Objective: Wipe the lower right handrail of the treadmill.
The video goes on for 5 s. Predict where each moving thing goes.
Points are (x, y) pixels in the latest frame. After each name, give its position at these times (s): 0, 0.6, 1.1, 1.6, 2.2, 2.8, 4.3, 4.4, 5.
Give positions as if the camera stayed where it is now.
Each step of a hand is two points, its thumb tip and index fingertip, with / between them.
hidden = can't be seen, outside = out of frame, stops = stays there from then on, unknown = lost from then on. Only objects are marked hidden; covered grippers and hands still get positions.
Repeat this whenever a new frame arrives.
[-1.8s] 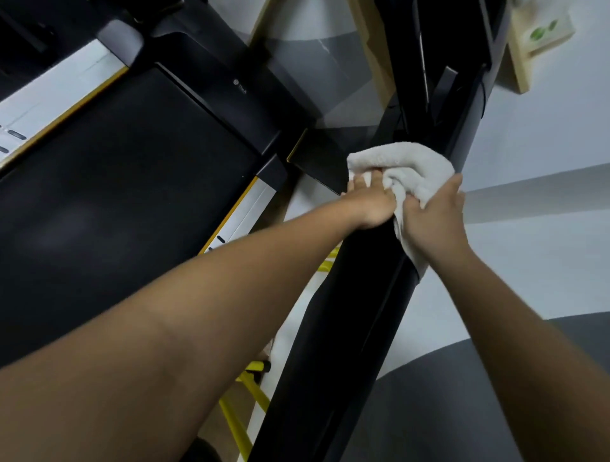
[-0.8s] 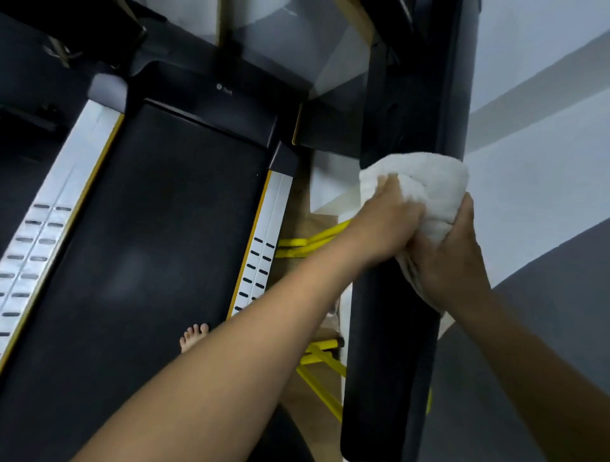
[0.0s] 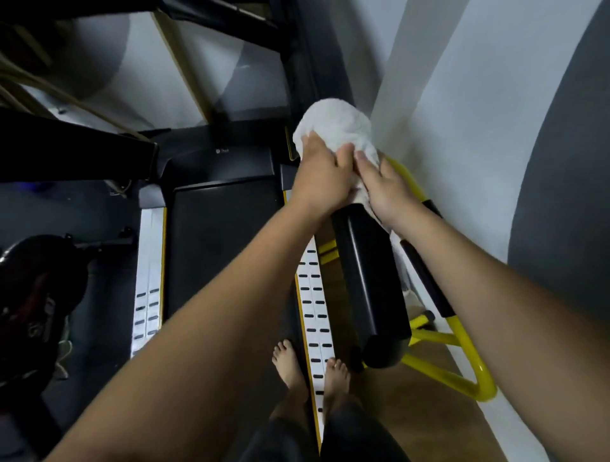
white towel: (335, 133) (339, 119) (338, 117) (346, 81) (354, 135) (366, 158) (382, 246) (385, 280) (373, 210)
left hand: (346, 143)/(317, 136) (353, 125)/(328, 134) (349, 125)/(328, 134) (360, 99)/(338, 56) (397, 163)/(392, 137) (382, 165)/(384, 147) (410, 285)/(410, 264) (412, 324)/(415, 296) (388, 250)/(397, 219)
right hand: (353, 149)/(351, 148) (360, 137)/(352, 144) (362, 134)/(358, 151) (372, 130)/(353, 141) (366, 184)/(351, 183) (383, 179)/(376, 163) (394, 290)/(382, 274) (404, 328)/(388, 305) (379, 265)/(381, 240)

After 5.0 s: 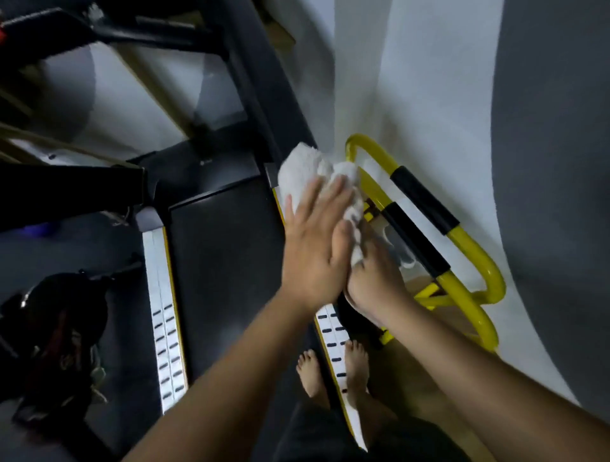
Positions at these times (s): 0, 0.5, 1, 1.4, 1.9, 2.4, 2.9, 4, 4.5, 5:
white towel: (319, 186) (292, 178) (303, 194) (300, 219) (293, 205) (329, 272) (327, 223) (343, 247) (336, 277) (321, 252)
left hand: (336, 219)/(344, 189) (283, 190)/(289, 180) (304, 216)/(301, 203) (308, 251)/(310, 238) (299, 223)/(298, 206) (335, 309)/(319, 275) (344, 252)/(351, 212) (353, 284)/(342, 232) (352, 312)/(308, 270) (315, 249)/(301, 229)
right hand: (333, 236)/(339, 213) (289, 196)/(295, 150) (297, 220)/(283, 207) (287, 252)/(288, 239) (298, 216)/(276, 202) (361, 281)/(361, 246) (366, 277)/(371, 253) (344, 294)/(357, 250) (346, 320)/(356, 238) (309, 271)/(304, 209)

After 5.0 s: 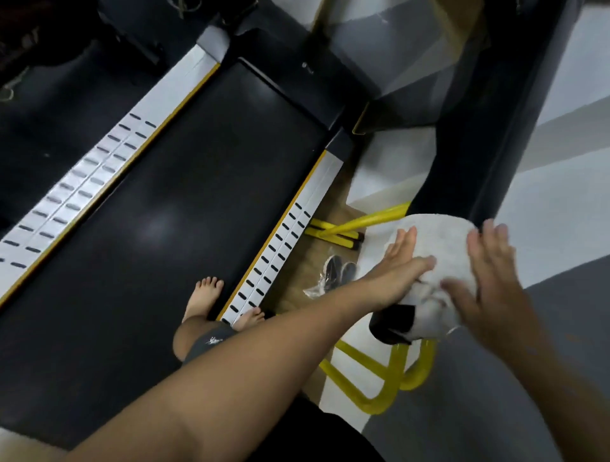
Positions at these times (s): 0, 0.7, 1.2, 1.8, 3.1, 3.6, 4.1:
white towel: (434, 267) (441, 266) (475, 220) (447, 287) (426, 280) (441, 296) (456, 287)
left hand: (432, 260)/(414, 229) (455, 290)/(432, 246) (480, 284)/(492, 244) (445, 349)/(449, 316) (379, 339)/(382, 347) (426, 366)/(471, 322) (462, 340)/(470, 313)
right hand: (440, 275)/(464, 229) (470, 272)/(467, 249) (503, 250)/(469, 238) (448, 314)/(427, 298) (369, 297)/(378, 291) (442, 326)/(458, 303) (453, 326)/(422, 311)

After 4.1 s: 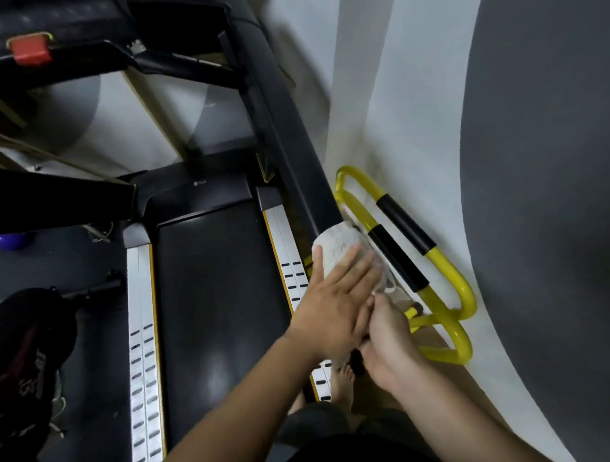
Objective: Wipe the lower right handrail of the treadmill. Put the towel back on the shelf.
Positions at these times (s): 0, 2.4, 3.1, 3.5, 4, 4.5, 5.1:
white towel: (345, 255) hidden hidden hidden (69, 422) outside outside

